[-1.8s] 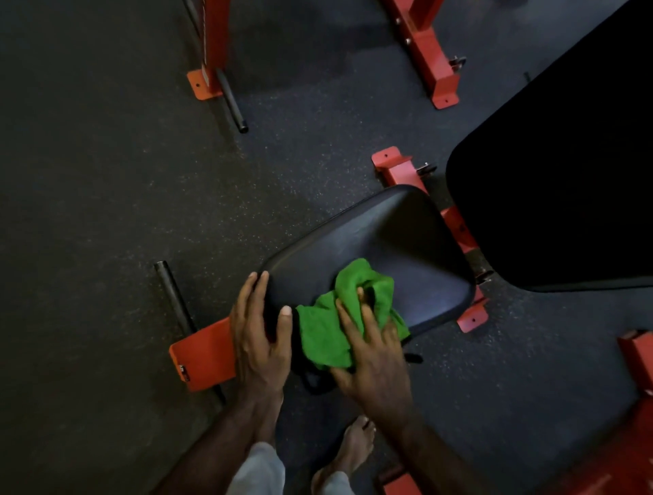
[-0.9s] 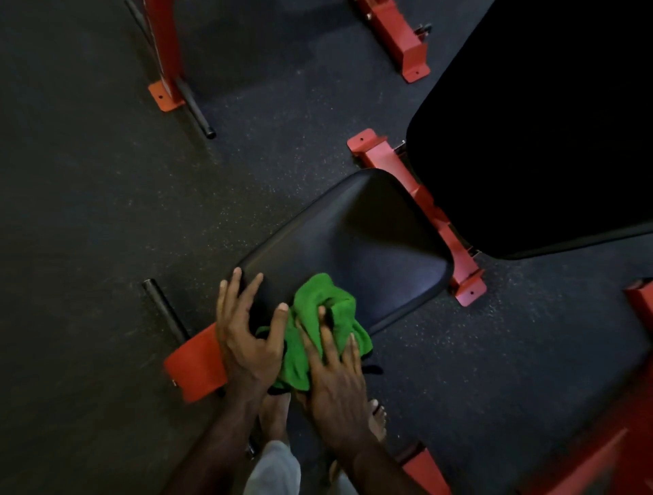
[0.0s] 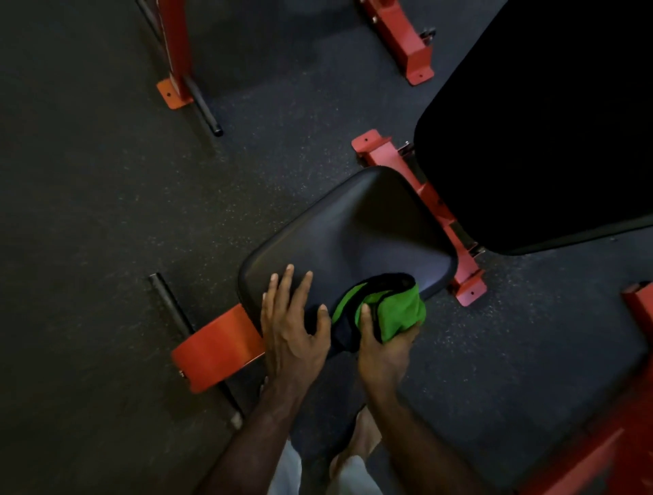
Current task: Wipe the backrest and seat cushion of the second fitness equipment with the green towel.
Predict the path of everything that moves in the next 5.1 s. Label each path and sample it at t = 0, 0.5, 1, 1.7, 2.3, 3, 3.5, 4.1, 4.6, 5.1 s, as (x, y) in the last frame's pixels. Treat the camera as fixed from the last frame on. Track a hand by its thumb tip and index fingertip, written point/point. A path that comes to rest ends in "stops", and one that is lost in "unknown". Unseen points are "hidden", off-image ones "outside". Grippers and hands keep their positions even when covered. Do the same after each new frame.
green and black towel: (383, 309) (378, 326) hidden hidden hidden hidden hidden hidden hidden hidden
left hand: (322, 307)/(308, 273) (334, 318)/(319, 296) unknown
right hand: (364, 304)/(411, 307) (362, 344)/(386, 322) unknown

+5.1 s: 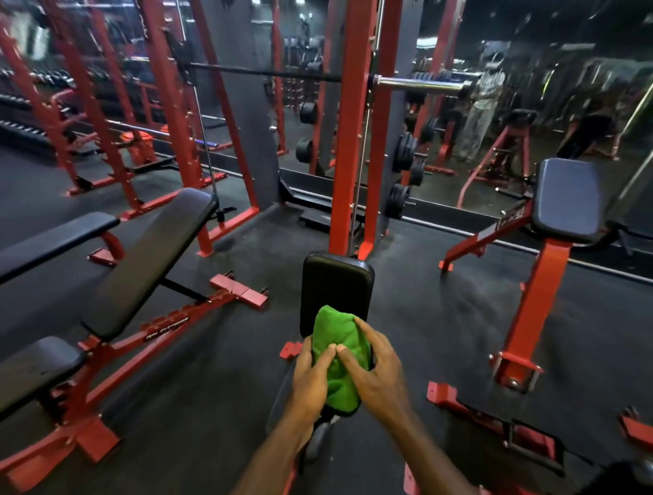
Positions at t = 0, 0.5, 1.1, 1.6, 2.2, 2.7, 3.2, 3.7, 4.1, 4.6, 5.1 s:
green and black towel: (340, 357) (342, 303) (363, 266) (366, 266) (345, 263) (334, 260) (317, 257) (302, 263) (307, 260) (324, 258) (336, 260)
left hand: (332, 354)/(333, 343) (339, 294)/(337, 289) (351, 259)/(353, 251) (332, 261)/(330, 255) (321, 268)/(313, 245) (321, 274)/(308, 257) (308, 277)/(310, 263) (305, 281)/(300, 274) (299, 272)/(307, 265) (307, 258)/(312, 255) (323, 248)/(326, 248)
right hand: (341, 348)/(354, 320) (347, 290)/(362, 268) (361, 256)/(361, 246) (363, 258)/(373, 249) (337, 259)/(342, 247) (326, 256)/(331, 246) (309, 255)/(310, 243) (298, 261)/(301, 258) (304, 260)/(303, 253) (317, 259)/(320, 244) (326, 261)/(332, 246)

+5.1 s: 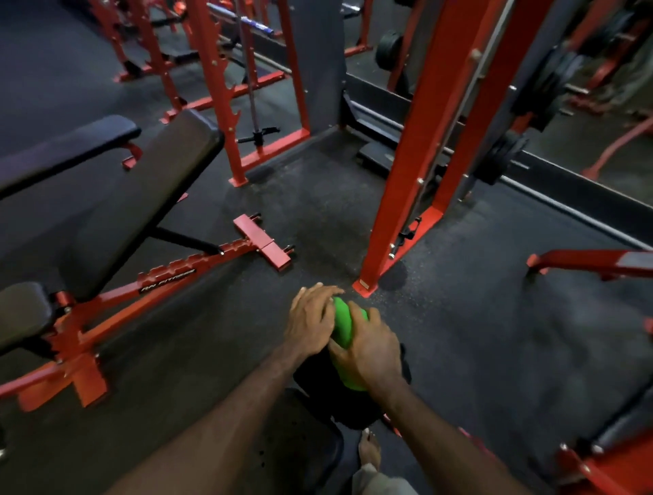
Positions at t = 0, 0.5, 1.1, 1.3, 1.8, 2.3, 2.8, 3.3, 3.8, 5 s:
green and black towel: (345, 335) (367, 349) (404, 393) (404, 400) (400, 391) (400, 394) (398, 405) (405, 403) (368, 338) (294, 319)
left hand: (329, 303)/(340, 293) (350, 326)/(356, 313) (372, 336)/(365, 323) (395, 364)/(393, 344) (391, 384)/(394, 347) (391, 385)/(393, 347) (392, 386)/(393, 348) (385, 366)/(391, 332) (326, 318)/(314, 295) (299, 344)/(295, 333)
right hand: (325, 337)/(348, 300) (347, 352)/(375, 317) (378, 391)/(412, 360) (376, 396)/(414, 361) (373, 394)/(414, 361) (369, 399)/(407, 370) (365, 405)/(402, 377) (376, 402)/(407, 365) (343, 347)/(377, 313) (294, 341)/(285, 310)

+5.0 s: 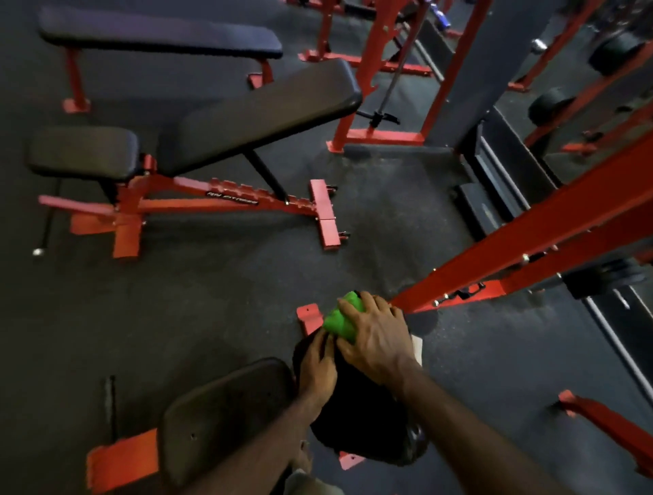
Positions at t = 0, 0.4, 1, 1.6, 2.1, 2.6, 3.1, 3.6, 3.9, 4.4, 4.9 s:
green and black towel: (345, 318) (324, 344) (327, 385) (331, 367) (344, 402) (332, 410) (304, 371) (292, 371) (289, 371) (288, 390) (306, 418)
left hand: (330, 341)/(330, 327) (329, 378)/(322, 367) (327, 411)/(319, 403) (337, 409)/(326, 394) (336, 421)/(329, 405) (324, 409)/(318, 399) (319, 418)/(320, 410) (307, 416)/(310, 405) (310, 421)/(311, 411) (295, 429)/(307, 428) (301, 433)/(315, 428)
right hand: (335, 339)/(340, 304) (320, 351)/(305, 315) (321, 410)/(314, 380) (333, 396)/(323, 365) (367, 443)/(357, 405) (341, 436)/(325, 408) (303, 384)/(299, 359) (293, 380)/(292, 362) (287, 375)/(290, 358) (288, 391)/(290, 378) (309, 443)/(304, 427)

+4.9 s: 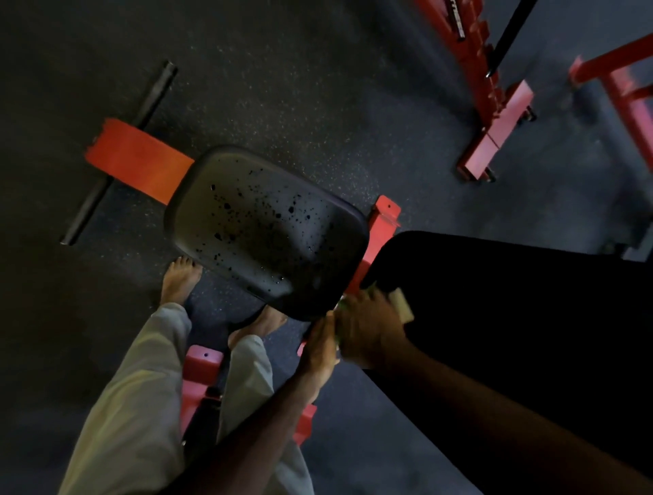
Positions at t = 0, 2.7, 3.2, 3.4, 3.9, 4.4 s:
green and black towel: (357, 311) (556, 409) (360, 299) (326, 268) (306, 258) (322, 277)
right hand: (342, 339)/(344, 317) outside/(516, 412) (332, 344)/(360, 295) (299, 304)/(333, 263) (279, 276)/(320, 252) (308, 274)/(349, 281)

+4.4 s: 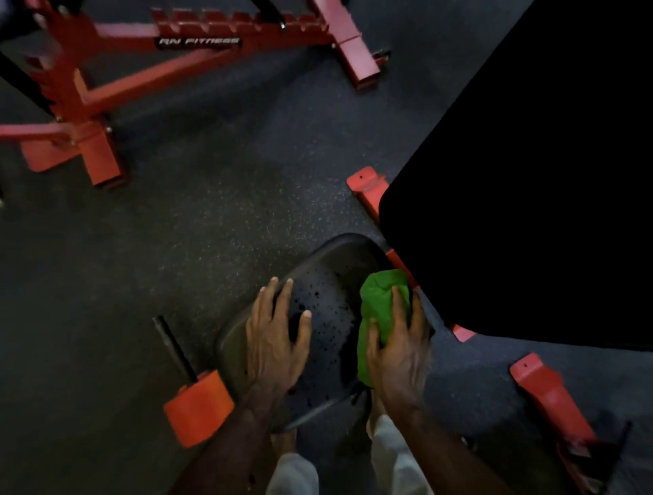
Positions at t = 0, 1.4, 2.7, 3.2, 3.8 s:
green and black towel: (381, 314) (330, 261) (323, 264) (352, 273) (360, 316)
right hand: (371, 326)/(399, 289) (335, 290)/(335, 247) (334, 297)/(325, 257) (352, 311)/(363, 266) (361, 353)/(370, 307)

